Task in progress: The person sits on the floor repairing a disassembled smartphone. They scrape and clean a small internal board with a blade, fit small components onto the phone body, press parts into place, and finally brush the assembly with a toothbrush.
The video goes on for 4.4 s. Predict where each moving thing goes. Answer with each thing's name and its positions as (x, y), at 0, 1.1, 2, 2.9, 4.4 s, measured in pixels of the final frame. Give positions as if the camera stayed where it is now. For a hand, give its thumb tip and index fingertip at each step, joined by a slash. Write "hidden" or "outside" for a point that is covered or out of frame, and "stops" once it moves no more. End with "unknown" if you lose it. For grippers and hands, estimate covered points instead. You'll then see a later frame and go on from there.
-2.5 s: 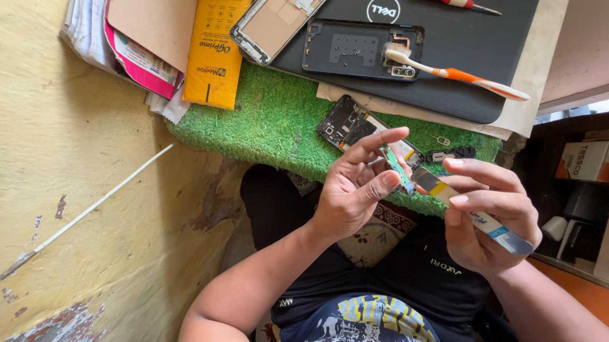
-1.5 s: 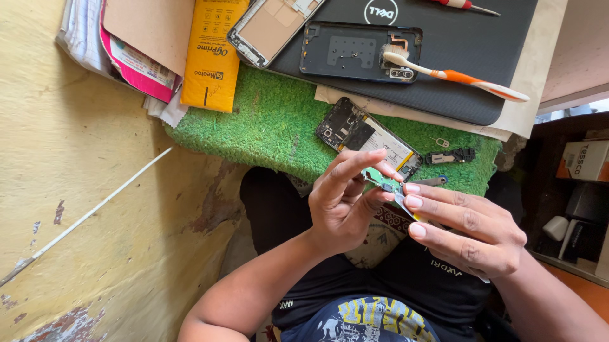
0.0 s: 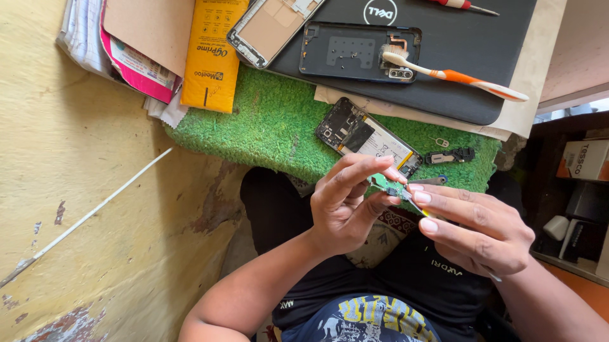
small green circuit board: (391, 187) (398, 178) (402, 179) (400, 172) (423, 163)
flat metal pry blade with yellow and blue label: (447, 233) (434, 226) (436, 223) (458, 185) (470, 182)
left hand: (393, 199)/(386, 161) (406, 205)/(404, 150) (406, 205)/(405, 151) (403, 189)/(395, 149) outside
right hand: (421, 221)/(424, 213) (415, 215)/(418, 210) (422, 215)/(426, 209) (437, 176)/(433, 159) (433, 175)/(447, 171)

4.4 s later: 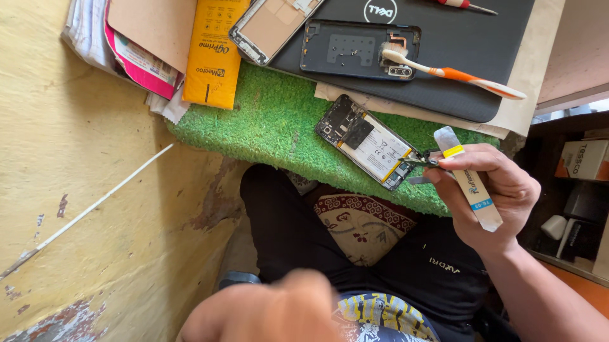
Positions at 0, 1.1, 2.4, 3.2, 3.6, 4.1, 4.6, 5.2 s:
small green circuit board: (422, 161) (404, 179) (409, 184) (411, 180) (410, 179) (410, 179) (409, 179) (405, 177)
flat metal pry blade with yellow and blue label: (468, 180) (469, 188) (460, 191) (448, 199) (448, 196) (448, 198) (447, 201) (436, 205)
left hand: outside (396, 174)/(416, 156) (401, 180)/(414, 163) (396, 175)/(408, 156) (396, 174)/(408, 156) (396, 173)/(408, 155) (395, 175)/(407, 155) (388, 173)/(402, 154)
right hand: (432, 173)/(445, 169) (449, 179)/(455, 156) (442, 187)/(444, 174) (433, 189)/(436, 179) (431, 184)/(435, 173) (430, 183)/(435, 172) (431, 185)/(432, 178) (415, 200)/(420, 192)

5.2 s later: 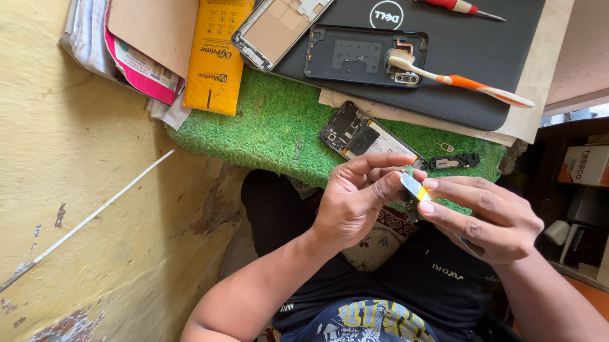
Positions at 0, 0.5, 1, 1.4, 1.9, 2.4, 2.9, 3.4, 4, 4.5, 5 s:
small green circuit board: (410, 184) (407, 183) (405, 184) (405, 185) (406, 181) (399, 175) stops
flat metal pry blade with yellow and blue label: (442, 213) (437, 211) (436, 212) (436, 213) (439, 214) (433, 219) (433, 214) (438, 212) (438, 211) (454, 215) (461, 222)
left hand: (392, 180)/(407, 160) (394, 181)/(402, 163) (393, 182)/(402, 164) (394, 183)/(401, 165) (389, 180)/(397, 161) (384, 175)/(390, 156) (384, 173)/(391, 153) (385, 173)/(393, 153) (387, 173)/(393, 156) (385, 169)/(393, 150) (381, 166)/(392, 147)
right hand: (420, 207)/(426, 200) (417, 204)/(419, 199) (419, 202)/(421, 200) (419, 204)/(421, 200) (420, 200)/(426, 200) (409, 214)/(415, 206) (414, 209)/(417, 203) (421, 197)/(420, 195) (421, 198)/(420, 196) (432, 193)/(435, 192) (436, 207)/(439, 198)

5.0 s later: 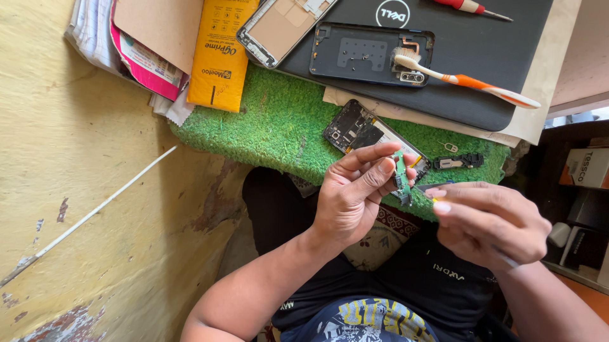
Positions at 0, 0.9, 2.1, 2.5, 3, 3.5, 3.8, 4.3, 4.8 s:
flat metal pry blade with yellow and blue label: (464, 223) (469, 211) (474, 199) (473, 198) (488, 193) (469, 201) (470, 204) (469, 210) (467, 208)
left hand: (384, 166)/(395, 147) (383, 168)/(394, 149) (406, 185)/(414, 171) (407, 183)/(414, 170) (395, 171)/(403, 156) (390, 167)/(398, 151) (389, 168)/(396, 151) (380, 159)/(388, 139) (383, 163)/(390, 145)
right hand: (439, 208)/(442, 198) (440, 209)/(450, 184) (450, 190)/(451, 184) (449, 188)/(449, 181) (463, 184)/(462, 174) (439, 191)/(440, 181) (443, 191)/(445, 181) (442, 194)/(445, 184) (439, 197)/(443, 183)

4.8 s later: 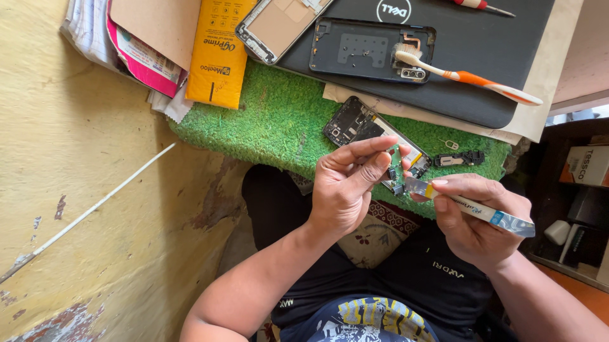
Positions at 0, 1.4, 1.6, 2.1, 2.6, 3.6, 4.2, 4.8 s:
small green circuit board: (396, 170) (385, 159) (392, 156) (397, 158) (392, 150) (399, 156) (399, 163) (401, 165)
flat metal pry blade with yellow and blue label: (468, 206) (523, 144) (543, 171) (513, 165) (424, 123) stops
left hand: (383, 161)/(390, 142) (370, 148)/(381, 128) (391, 164)/(385, 125) (398, 175)/(388, 128) (395, 165)/(381, 121) (402, 177)/(386, 129) (405, 185)/(383, 135) (407, 188)/(386, 139)
right hand: (440, 194)/(443, 180) (502, 163)/(510, 120) (495, 181)/(521, 124) (477, 175)/(470, 162) (469, 133)/(453, 116) (436, 188)/(438, 173) (430, 195)/(441, 190) (426, 196)/(441, 191)

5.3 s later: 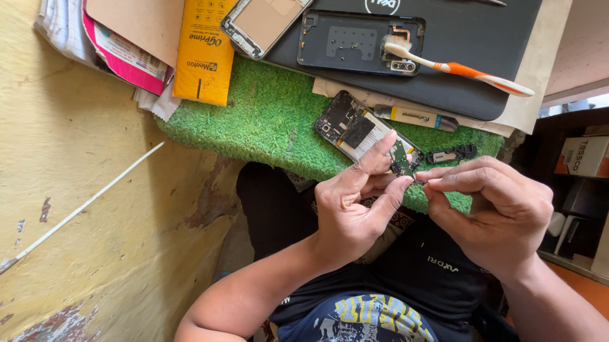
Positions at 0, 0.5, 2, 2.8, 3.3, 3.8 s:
small green circuit board: (401, 161) (398, 158) (407, 170) (406, 169) (387, 146) (386, 146)
left hand: (405, 182)/(388, 135) (404, 180)/(387, 129) (409, 187)/(397, 150) (407, 186)/(395, 149) (392, 168)/(374, 123) (395, 169)/(373, 120)
right hand: (429, 185)/(439, 180) (442, 186)/(453, 183) (423, 185)/(445, 174) (428, 183)/(450, 170) (452, 157)/(448, 152) (435, 177)/(438, 166)

